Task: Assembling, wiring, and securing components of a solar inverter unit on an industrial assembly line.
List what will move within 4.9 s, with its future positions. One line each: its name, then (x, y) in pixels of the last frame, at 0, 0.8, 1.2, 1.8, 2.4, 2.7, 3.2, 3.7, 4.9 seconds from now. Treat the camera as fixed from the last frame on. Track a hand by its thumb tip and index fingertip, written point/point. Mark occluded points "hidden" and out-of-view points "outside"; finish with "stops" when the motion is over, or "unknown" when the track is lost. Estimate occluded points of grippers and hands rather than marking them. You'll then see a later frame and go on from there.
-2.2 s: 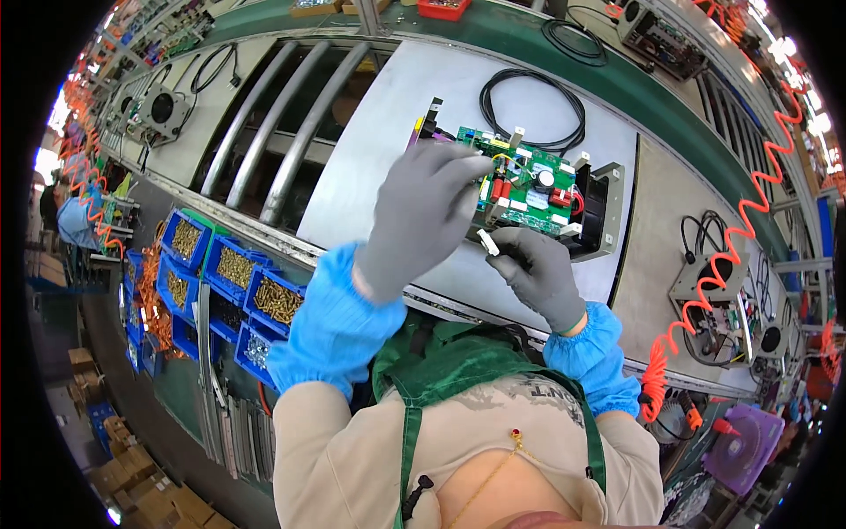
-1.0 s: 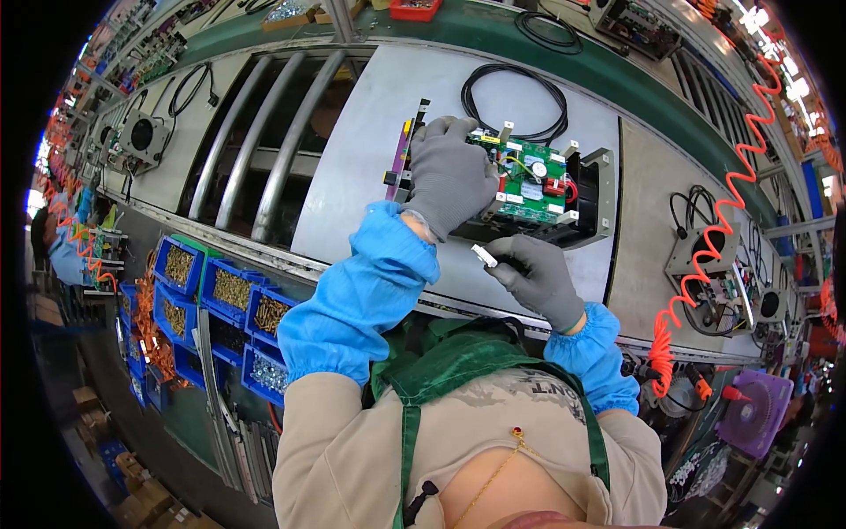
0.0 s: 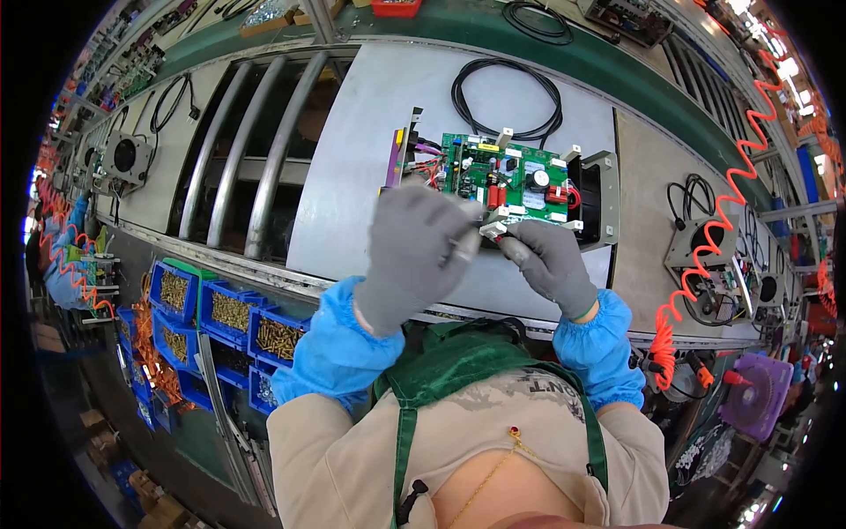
white wire connector: (493, 230) (482, 209) hidden hidden hidden hidden hidden hidden hidden
left hand: (460, 231)/(463, 209) (483, 225)/(486, 225) (469, 248)/(474, 241) (488, 211)/(484, 215) (484, 213)/(491, 206) (483, 214)/(490, 210) (499, 214)/(499, 226) (498, 227)/(496, 229) (438, 276)/(417, 251)
right hand: (502, 250)/(500, 237) (493, 216)/(494, 205) (493, 193)/(499, 184) (500, 201)/(503, 191) (498, 200)/(501, 188) (491, 195)/(501, 181) (497, 197)/(518, 200) (503, 206)/(512, 201) (594, 329)/(606, 312)

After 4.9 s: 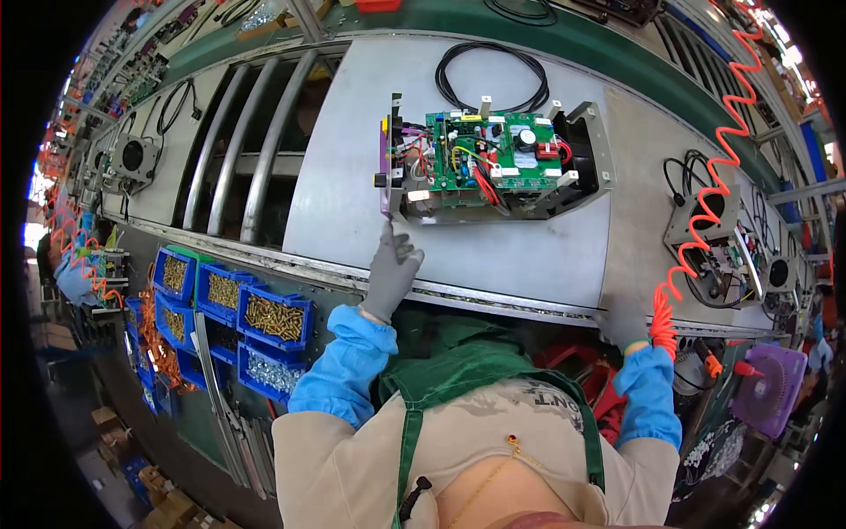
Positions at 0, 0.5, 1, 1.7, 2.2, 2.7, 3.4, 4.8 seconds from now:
pneumatic screwdriver: hidden (603, 341) (515, 363) (452, 340) (417, 345) (404, 351) (396, 339) (562, 372)
long metal bar: hidden hidden hidden hidden hidden (199, 369) (209, 361) (524, 215)
brass screw: hidden hidden hidden hidden (322, 294) (317, 311) hidden (529, 286)
left hand: (421, 251)/(401, 227) (495, 338)/(496, 312) (484, 335)/(488, 329) (269, 298)/(264, 291) (308, 298)/(312, 286) (307, 301)/(315, 284) (223, 361)/(217, 362) (549, 213)/(553, 194)
right hand: (591, 310)/(604, 293) (616, 357)/(623, 334) (526, 386)/(493, 354) (464, 361)/(445, 317) (432, 388)/(412, 317) (419, 392)/(399, 319) (404, 381)/(394, 303) (555, 402)/(568, 352)

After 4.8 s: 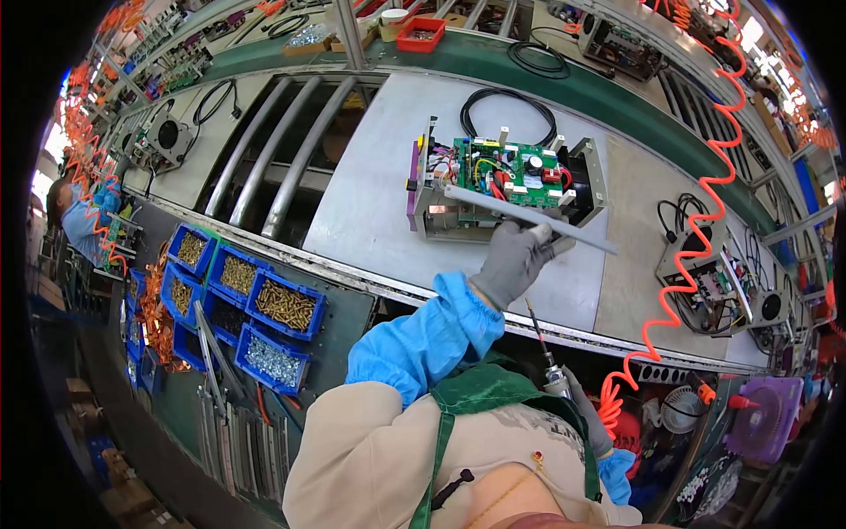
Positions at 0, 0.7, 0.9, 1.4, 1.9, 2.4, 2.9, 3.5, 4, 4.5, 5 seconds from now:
pneumatic screwdriver: (556, 384) (554, 376) (557, 376) (581, 362) (584, 327) (584, 323) (589, 320) (586, 314) (579, 313) stops
long metal bar: (526, 217) (516, 186) (522, 189) (532, 192) (519, 191) stops
brass screw: (527, 302) (523, 288) (524, 286) (559, 256) (572, 206) (570, 205) (571, 202) hidden hidden hidden hidden
left hand: (548, 226)/(552, 212) (508, 181)/(519, 183) (508, 182)/(520, 187) (552, 211)/(560, 190) (553, 195)/(565, 187) (549, 196)/(566, 186) (552, 196)/(568, 186) (512, 197)/(525, 172) (435, 197)/(436, 175) (448, 200)/(446, 179) (444, 195)/(453, 195)
right hand: (550, 411)/(563, 367) (546, 405)/(558, 356) (549, 405)/(558, 355) (576, 393)/(583, 337) (581, 358)/(589, 303) (580, 354)/(590, 299) (592, 349)/(590, 297) (606, 334)/(588, 291) (593, 333)/(585, 290) (589, 334)/(586, 291) (593, 332)/(588, 296)

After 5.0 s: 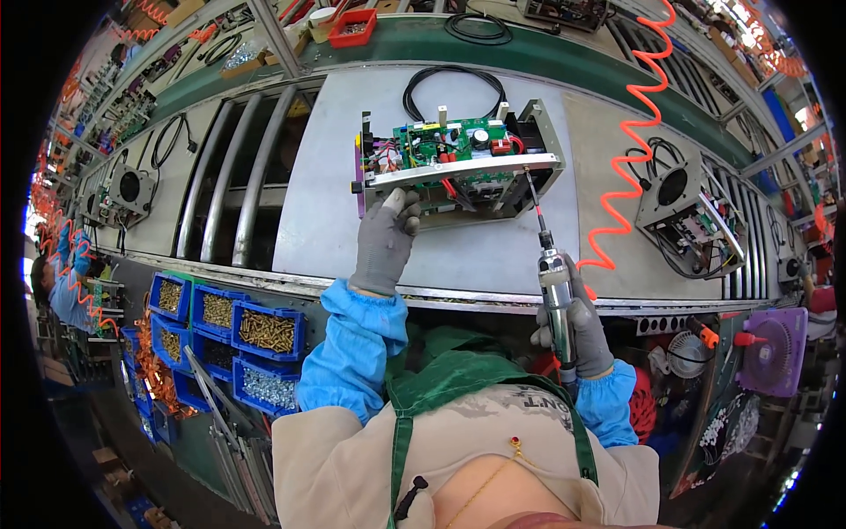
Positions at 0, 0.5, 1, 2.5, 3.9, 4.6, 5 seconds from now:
pneumatic screwdriver: (555, 288) (527, 270) (505, 267) (505, 267) (555, 325) (549, 317) (514, 309)
yellow-green ground wire: (422, 145) (422, 145) (411, 169) (417, 145) stops
left hand: (392, 191)/(403, 187) (380, 208)/(358, 177) (375, 196)/(374, 156) (392, 185)/(360, 147) (251, 344)/(251, 335) (376, 291)/(374, 284) (330, 345)/(323, 340)
right hand: (572, 304)/(564, 264) (533, 283)/(535, 261) (427, 188)/(415, 167) (488, 278)/(470, 266) (587, 350)/(555, 297) (578, 330)/(543, 309) (545, 312)/(514, 297)

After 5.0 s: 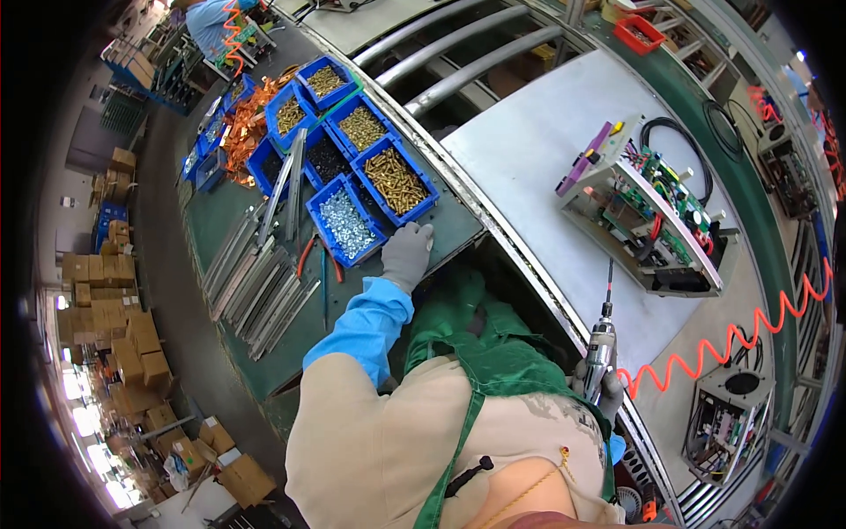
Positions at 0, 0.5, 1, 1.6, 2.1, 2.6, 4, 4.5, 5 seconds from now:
pneumatic screwdriver: (599, 354) (603, 354) (653, 378) (647, 364) (651, 361) (644, 360) (652, 359) stops
long metal bar: (674, 221) (674, 221) (674, 221) (658, 223) stops
left hand: (431, 240)/(428, 231) (344, 212)/(338, 203) (538, 204)/(548, 192) (702, 261)/(703, 256) (707, 260)/(710, 255) (698, 256)/(697, 251) (687, 266)/(703, 262) (689, 267)/(704, 266) (687, 271)/(706, 271)
right hand: (611, 377)/(596, 345) (609, 383)/(601, 345) (630, 409)/(651, 367) (614, 384)/(651, 351) (628, 387)/(648, 348) (617, 382)/(645, 347) (622, 380)/(652, 350) stops

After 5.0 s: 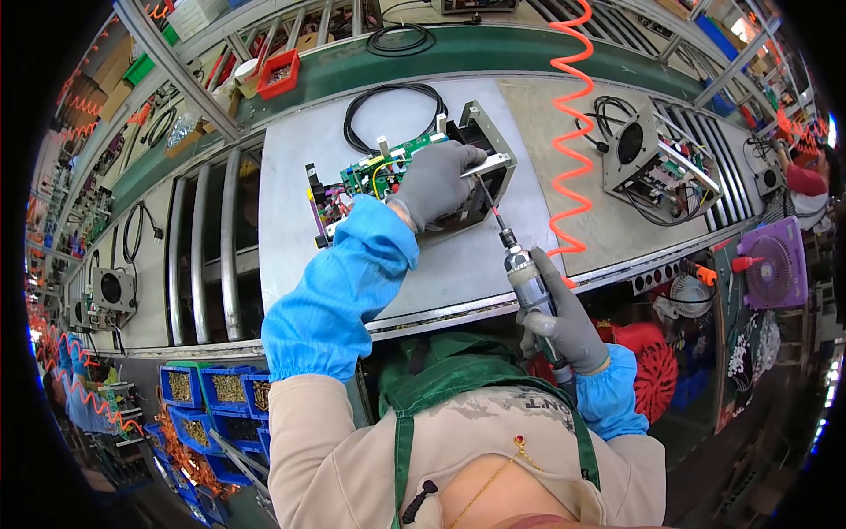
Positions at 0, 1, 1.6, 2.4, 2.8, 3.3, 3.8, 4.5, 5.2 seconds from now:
pneumatic screwdriver: (527, 284) (524, 286) (520, 290) (523, 290) (527, 285) (532, 277) (546, 276) (483, 339) (472, 360)
left hand: (475, 184)/(486, 161) (467, 185)/(465, 160) (468, 177)/(466, 163) (462, 183)/(466, 165) (458, 200)/(466, 165) (357, 229)/(320, 202) (369, 238)/(325, 218) (288, 375)/(268, 374) (352, 325)/(346, 308)
right hand: (531, 323)/(533, 258) (535, 323)/(517, 281) (538, 302)/(508, 288) (519, 332)/(529, 265) (533, 319)/(531, 262) (553, 305)/(532, 259) (572, 292)/(536, 271) (514, 352)/(483, 341) (500, 395)/(458, 334)

